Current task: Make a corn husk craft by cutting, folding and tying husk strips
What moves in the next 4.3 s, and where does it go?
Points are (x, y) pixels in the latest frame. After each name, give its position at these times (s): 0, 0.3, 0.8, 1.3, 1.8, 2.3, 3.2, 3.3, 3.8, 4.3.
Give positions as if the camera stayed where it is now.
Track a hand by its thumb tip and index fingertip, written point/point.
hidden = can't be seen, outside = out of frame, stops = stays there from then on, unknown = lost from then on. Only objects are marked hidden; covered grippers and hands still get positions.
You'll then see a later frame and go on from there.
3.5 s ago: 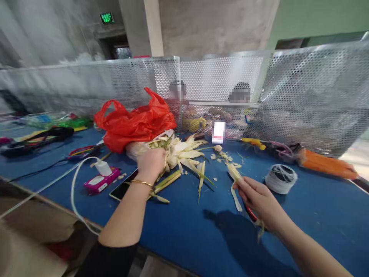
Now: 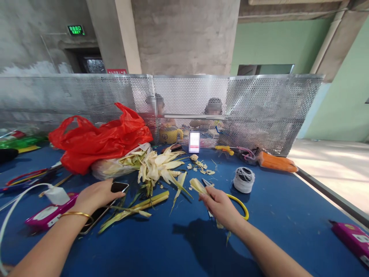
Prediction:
bunch of pale green corn husk strips: (209, 202) (212, 199) (201, 201) (199, 221) (200, 214) (198, 185) (198, 200) (198, 199) (192, 195) (193, 197)
right hand: (199, 193)/(203, 203) (203, 186)/(203, 197) (211, 181)/(214, 190) (208, 183)/(211, 188) (211, 181)/(206, 171) (204, 188)/(206, 201) (212, 190)/(216, 202) (219, 181)/(223, 192) (240, 175)/(243, 169) (231, 186)/(233, 193)

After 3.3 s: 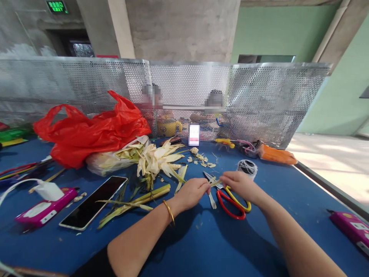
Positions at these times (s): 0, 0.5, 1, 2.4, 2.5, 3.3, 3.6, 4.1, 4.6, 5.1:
bunch of pale green corn husk strips: (202, 192) (195, 188) (196, 190) (193, 207) (192, 205) (191, 204) (189, 203) (199, 188) (201, 206) (195, 209)
red and yellow handled scissors: (227, 199) (227, 199) (227, 199) (227, 199) (222, 196) (255, 209) (248, 202) (240, 213) stops
length of thin white thread: hidden hidden hidden (211, 186) (211, 184) (209, 182) (200, 194) (208, 180) (213, 186) (212, 185)
left hand: (208, 184)/(209, 196) (205, 179)/(205, 188) (204, 182)/(205, 190) (204, 185)/(205, 189) (202, 184)/(203, 187) (201, 183)/(201, 185) (201, 183)/(200, 185) (208, 177)/(209, 187) (219, 183)/(220, 192) (213, 181)/(213, 187)
right hand: (223, 174)/(227, 185) (243, 167)/(245, 161) (234, 179)/(235, 185) (214, 215)/(204, 212) (227, 203)/(219, 195) (250, 196)/(254, 215) (231, 198)/(237, 203) (208, 175)/(208, 175) (213, 179)/(215, 184) (210, 185)/(207, 187)

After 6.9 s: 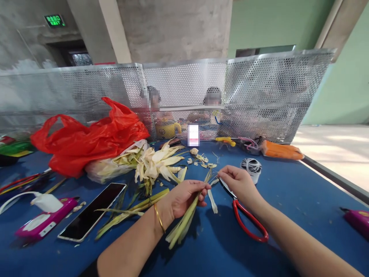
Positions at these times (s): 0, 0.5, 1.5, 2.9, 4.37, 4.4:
bunch of pale green corn husk strips: (190, 213) (197, 195) (203, 199) (205, 177) (212, 187) (212, 184)
left hand: (209, 185)/(210, 189) (205, 190)/(209, 197) (211, 197)/(213, 205) (203, 178)/(206, 184) (209, 188)/(211, 197) (207, 185)/(210, 193)
right hand: (218, 172)/(220, 180) (218, 177)/(217, 183) (211, 184)/(215, 193) (213, 177)/(216, 183) stops

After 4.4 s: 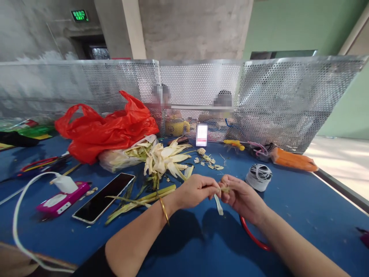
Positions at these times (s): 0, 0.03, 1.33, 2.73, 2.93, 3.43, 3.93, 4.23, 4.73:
bunch of pale green corn husk strips: (221, 189) (221, 186) (220, 210) (202, 218) (205, 220) (211, 223) (203, 225) (203, 230) (205, 232)
length of thin white thread: hidden hidden (215, 195) (217, 187) hidden hidden hidden hidden hidden
left hand: (218, 190)/(220, 198) (216, 186)/(218, 194) (212, 208)/(217, 218) (215, 184)/(216, 186) (215, 184)/(218, 184) (217, 187)/(218, 190) (215, 194)/(211, 187) (216, 195)/(216, 196) (214, 194)/(214, 198)
right hand: (224, 181)/(225, 186) (223, 180)/(224, 185) (216, 194)/(217, 202) (217, 183)/(217, 190) (213, 187)/(210, 191) (214, 188)/(214, 196) (216, 192)/(216, 196) (215, 193)/(216, 197) (223, 200)/(221, 204)

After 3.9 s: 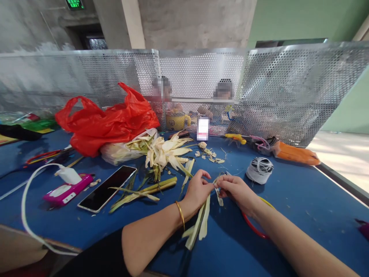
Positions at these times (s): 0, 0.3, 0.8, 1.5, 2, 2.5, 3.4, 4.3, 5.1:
bunch of pale green corn husk strips: (204, 215) (203, 220) (205, 221) (207, 224) (207, 227) (207, 227) (206, 225) stops
left hand: (216, 186)/(211, 179) (216, 187)/(217, 188) (215, 186)/(214, 190) (215, 183)/(214, 187) (212, 182)/(213, 184) (218, 188)/(216, 193) (219, 188)/(216, 192) (217, 187)/(214, 186) (217, 189)/(214, 187)
right hand: (217, 184)/(217, 188) (216, 185)/(217, 189) (223, 192)/(222, 196) (215, 185)/(218, 188) (215, 187)/(217, 190) (215, 182)/(218, 187) (214, 192)/(219, 195) (217, 183)/(218, 187) (215, 188)/(211, 188)

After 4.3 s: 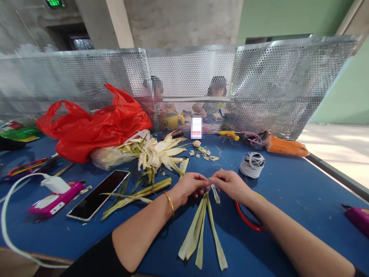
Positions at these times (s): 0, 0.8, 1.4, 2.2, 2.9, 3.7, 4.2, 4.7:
left hand: (211, 185)/(208, 184) (210, 187)/(208, 185) (203, 185)/(205, 185) (205, 179)/(203, 182) (206, 183)/(207, 184) (207, 183)/(203, 180) (207, 184)/(207, 182) (202, 182)/(207, 182)
right hand: (210, 181)/(212, 185) (209, 186)/(206, 186) (212, 189)/(205, 185) (209, 185)/(204, 182) (210, 182)/(210, 186) (208, 185)/(209, 190) (211, 184)/(203, 177) (210, 186)/(203, 181)

